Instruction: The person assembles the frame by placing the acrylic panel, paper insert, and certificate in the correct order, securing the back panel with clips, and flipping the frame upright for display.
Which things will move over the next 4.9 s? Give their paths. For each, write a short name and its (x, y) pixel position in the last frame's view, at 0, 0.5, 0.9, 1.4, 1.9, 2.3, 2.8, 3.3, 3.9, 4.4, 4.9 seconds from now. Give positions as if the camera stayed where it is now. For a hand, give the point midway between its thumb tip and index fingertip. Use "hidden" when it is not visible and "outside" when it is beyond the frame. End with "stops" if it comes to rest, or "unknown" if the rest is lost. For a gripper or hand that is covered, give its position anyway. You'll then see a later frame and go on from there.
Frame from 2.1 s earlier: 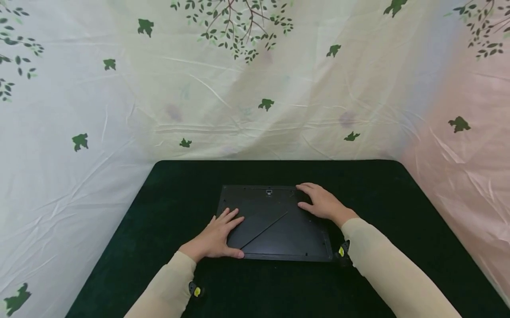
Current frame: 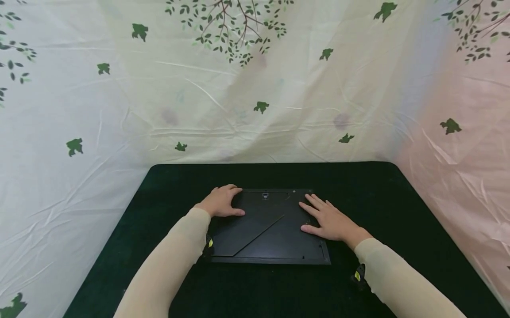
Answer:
left hand: (245, 200) (245, 200) (244, 201) (244, 201) (243, 201) (229, 204) (231, 225) unknown

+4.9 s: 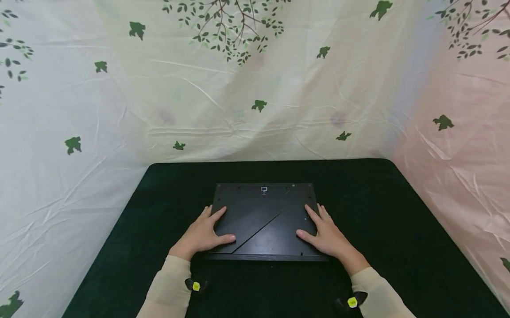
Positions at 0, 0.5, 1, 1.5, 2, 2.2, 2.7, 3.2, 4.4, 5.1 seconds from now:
black picture frame: (266, 221) (265, 217) (267, 209) (266, 195) (271, 185) (271, 185) (271, 186) stops
left hand: (231, 221) (229, 217) (229, 209) (230, 201) (234, 195) (235, 197) (239, 197) (261, 200) stops
right hand: (302, 217) (302, 214) (305, 208) (306, 196) (309, 187) (308, 187) unknown

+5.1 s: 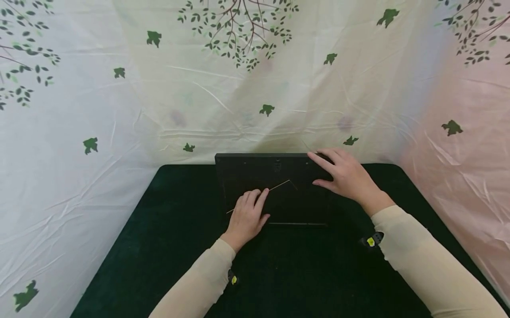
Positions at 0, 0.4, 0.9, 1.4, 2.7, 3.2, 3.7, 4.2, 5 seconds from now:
black picture frame: (278, 191) (278, 192) (275, 182) (273, 177) (273, 186) (273, 186) (273, 187) (273, 187) (269, 188)
left hand: (270, 201) (268, 204) (264, 198) (261, 196) (257, 207) (257, 207) (249, 176) (258, 170) (255, 163)
right hand: (312, 171) (313, 173) (310, 170) (300, 173) (295, 195) (296, 197) (307, 200) (308, 202) (285, 213)

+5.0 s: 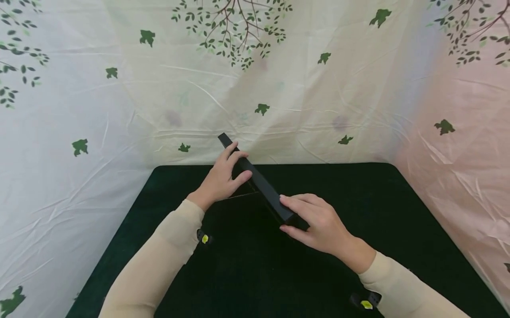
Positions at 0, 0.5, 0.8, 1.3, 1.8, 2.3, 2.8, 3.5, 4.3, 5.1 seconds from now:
black picture frame: (265, 188) (263, 187) (264, 187) (262, 183) (258, 178) (256, 179) (258, 184) (261, 195) (267, 196) (268, 196)
left hand: (251, 164) (255, 161) (259, 160) (255, 156) (255, 184) (266, 192) (269, 196) (247, 192) (228, 177) (231, 222)
right hand: (282, 214) (271, 217) (269, 215) (265, 211) (270, 192) (269, 180) (254, 165) (258, 163) (279, 154) (309, 169)

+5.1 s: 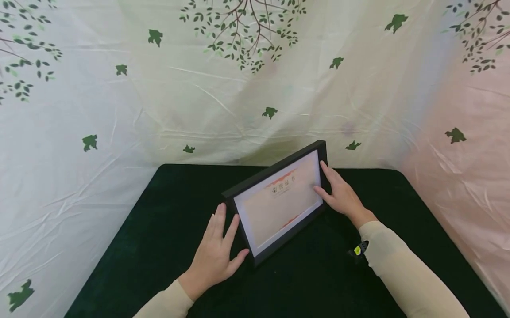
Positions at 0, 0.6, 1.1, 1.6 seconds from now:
black picture frame: (279, 203) (274, 193) (272, 188) hidden
left hand: (243, 232) (232, 206) (226, 187) unknown

